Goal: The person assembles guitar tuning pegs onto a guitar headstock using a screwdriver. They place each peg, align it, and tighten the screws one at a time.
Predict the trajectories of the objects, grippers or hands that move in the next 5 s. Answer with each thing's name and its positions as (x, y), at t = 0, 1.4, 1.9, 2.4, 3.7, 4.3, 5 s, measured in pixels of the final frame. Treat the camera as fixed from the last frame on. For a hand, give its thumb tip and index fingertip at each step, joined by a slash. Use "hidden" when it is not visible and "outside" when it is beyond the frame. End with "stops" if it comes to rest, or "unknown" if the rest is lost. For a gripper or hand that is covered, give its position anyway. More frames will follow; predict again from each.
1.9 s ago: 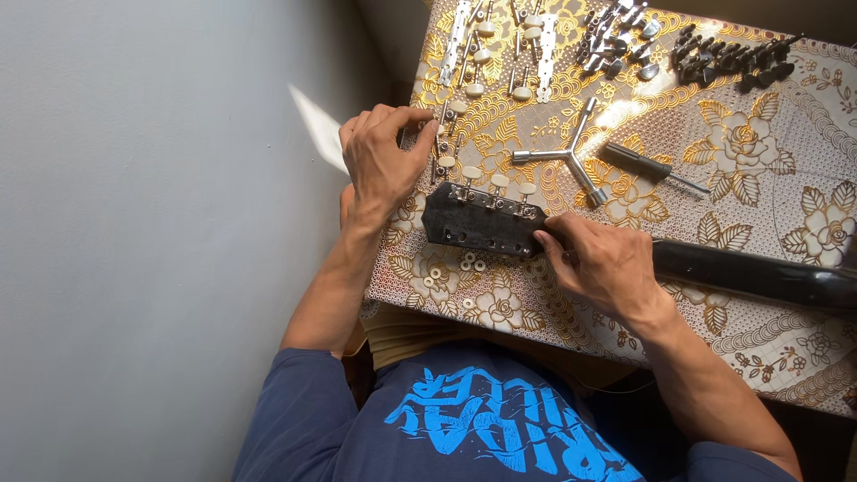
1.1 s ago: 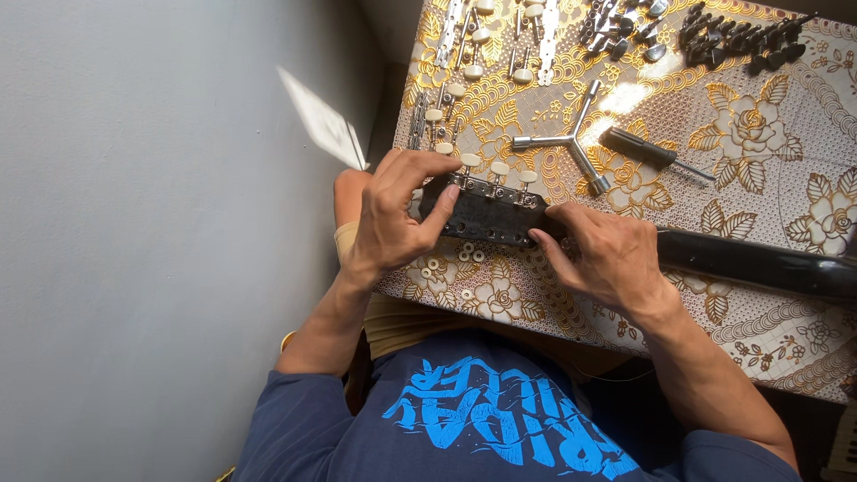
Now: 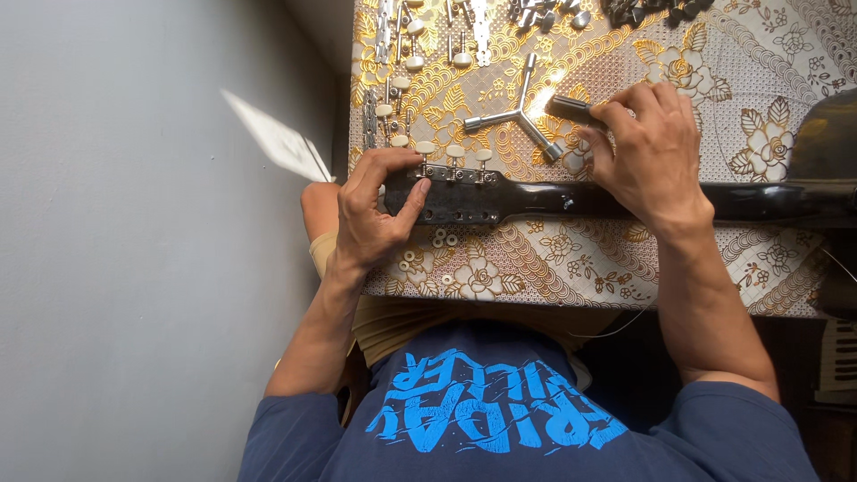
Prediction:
black-handled screwdriver: (589, 115) (449, 146) (448, 156) (434, 161) (433, 147) (437, 132) (436, 139)
right hand: (580, 134)/(602, 112) (458, 157)/(465, 120) (449, 164)/(480, 131) (432, 171)/(451, 143) (447, 151)/(446, 127) (440, 134)/(442, 112) (443, 142)/(446, 115)

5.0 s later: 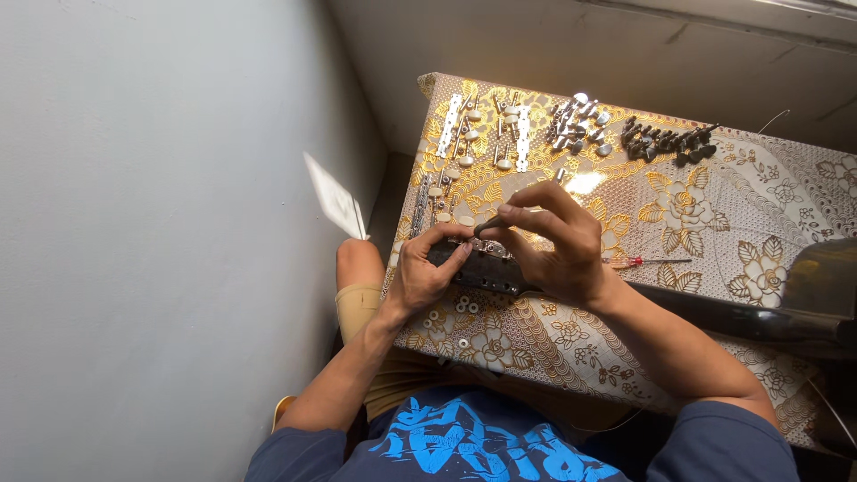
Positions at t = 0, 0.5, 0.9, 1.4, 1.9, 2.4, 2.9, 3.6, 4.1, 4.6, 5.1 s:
right hand: (492, 227)/(498, 210) (501, 223)/(504, 214) (500, 219)/(504, 202) (498, 237)/(501, 222) (492, 224)/(499, 211) (498, 208)/(483, 198) (487, 219)/(501, 197) (475, 215)/(480, 198) (484, 220)/(494, 198) (488, 216)/(494, 200) (488, 212)/(493, 198)

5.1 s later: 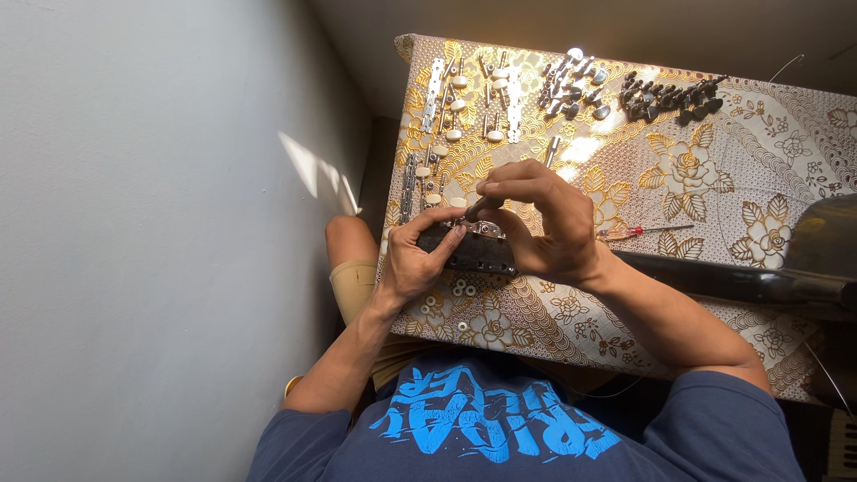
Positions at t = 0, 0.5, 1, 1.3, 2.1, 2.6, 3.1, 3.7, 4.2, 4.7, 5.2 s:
left hand: (462, 225)/(467, 209) (463, 228)/(451, 191) (462, 232)/(451, 201) (458, 230)/(452, 202) (447, 218)/(453, 209) (449, 217)/(453, 207) (463, 234)/(465, 207) (462, 229)/(466, 221) stops

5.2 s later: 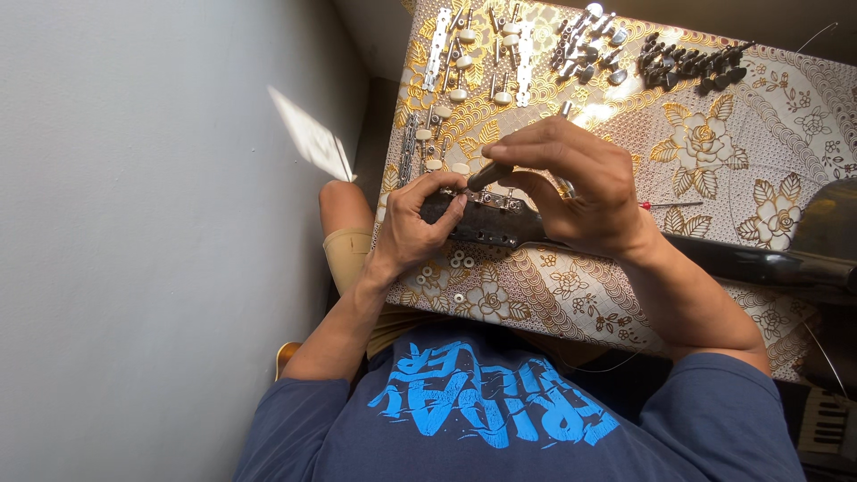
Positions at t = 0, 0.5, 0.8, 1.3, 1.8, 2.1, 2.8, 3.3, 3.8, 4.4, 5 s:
black-handled screwdriver: (486, 175) (487, 173) (487, 175) (487, 177) (486, 174) (492, 169) (486, 169) (489, 170) (489, 165) (489, 169) (527, 171)
right hand: (500, 168)/(488, 160) (497, 166)/(494, 154) (492, 170)/(494, 159) (494, 168)/(494, 159) (488, 178)/(492, 158) (499, 165)/(498, 145) (490, 167)/(497, 146) (489, 170)/(499, 152) (499, 158)/(498, 140) (487, 166)/(497, 148) (509, 179)/(532, 139)

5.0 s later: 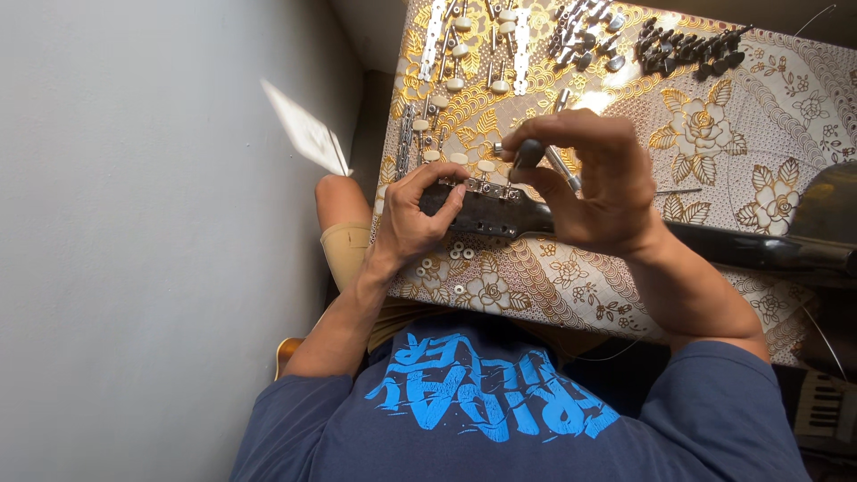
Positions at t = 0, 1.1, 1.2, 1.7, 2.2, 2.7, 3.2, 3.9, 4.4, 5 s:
black-handled screwdriver: (525, 159) (506, 264) stops
small metal string post: hidden hidden hidden hidden (408, 205) (406, 142) (433, 128) (462, 112) stops
small tuner gear with screw: hidden (460, 185) (458, 186) (455, 188) (456, 189) (496, 147) (483, 130) (469, 111) stops
left hand: (463, 185)/(468, 176) (458, 189)/(470, 173) (459, 191)/(470, 168) (407, 219)/(434, 164) (405, 217)/(412, 192) (409, 150)/(404, 132) (459, 108)/(459, 87) (460, 97)/(470, 82) (422, 189)/(420, 164) (453, 190)/(448, 166)
right hand: (508, 167)/(530, 126) (475, 187)/(464, 190) (475, 188)/(464, 191) (467, 188)/(460, 192) (468, 190)/(463, 195) (503, 149)/(503, 152) (486, 118)/(488, 118) (497, 122)/(497, 122) (567, 146)/(568, 143) (480, 168)/(462, 161)

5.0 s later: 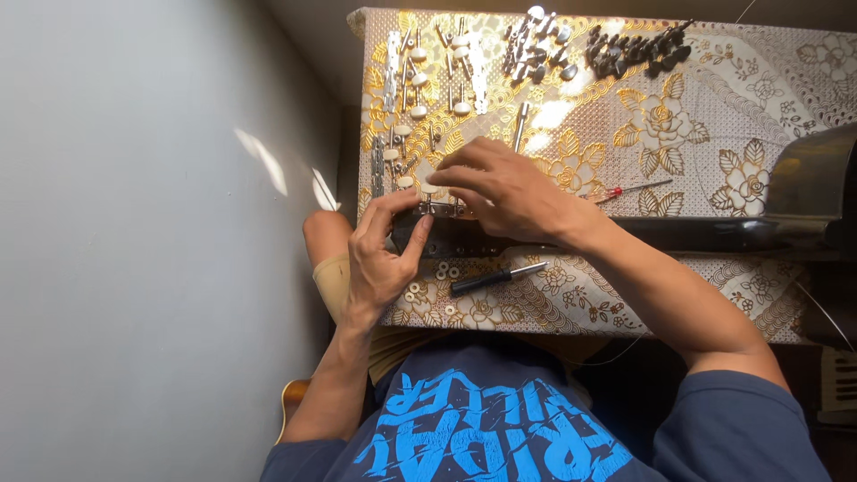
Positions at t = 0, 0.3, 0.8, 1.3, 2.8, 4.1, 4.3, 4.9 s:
black-handled screwdriver: (494, 278) (494, 278) (494, 278) (494, 278) (497, 192) (489, 204) (492, 197) (471, 223)
tuning key with cream button: (430, 190) (420, 197) (461, 137) (447, 132) (441, 145) stops
left hand: (428, 217)/(420, 195) (427, 220)/(420, 209) (419, 223)/(418, 208) (419, 224)/(418, 209) (461, 224)/(464, 207) (464, 217)/(465, 210) stops
right hand: (452, 192)/(434, 187) (436, 193)/(426, 198) (473, 134)/(473, 140) (456, 141)/(451, 136) (494, 203)/(508, 167) (490, 202)/(496, 187) (493, 186)/(504, 171) (513, 154)/(479, 206)

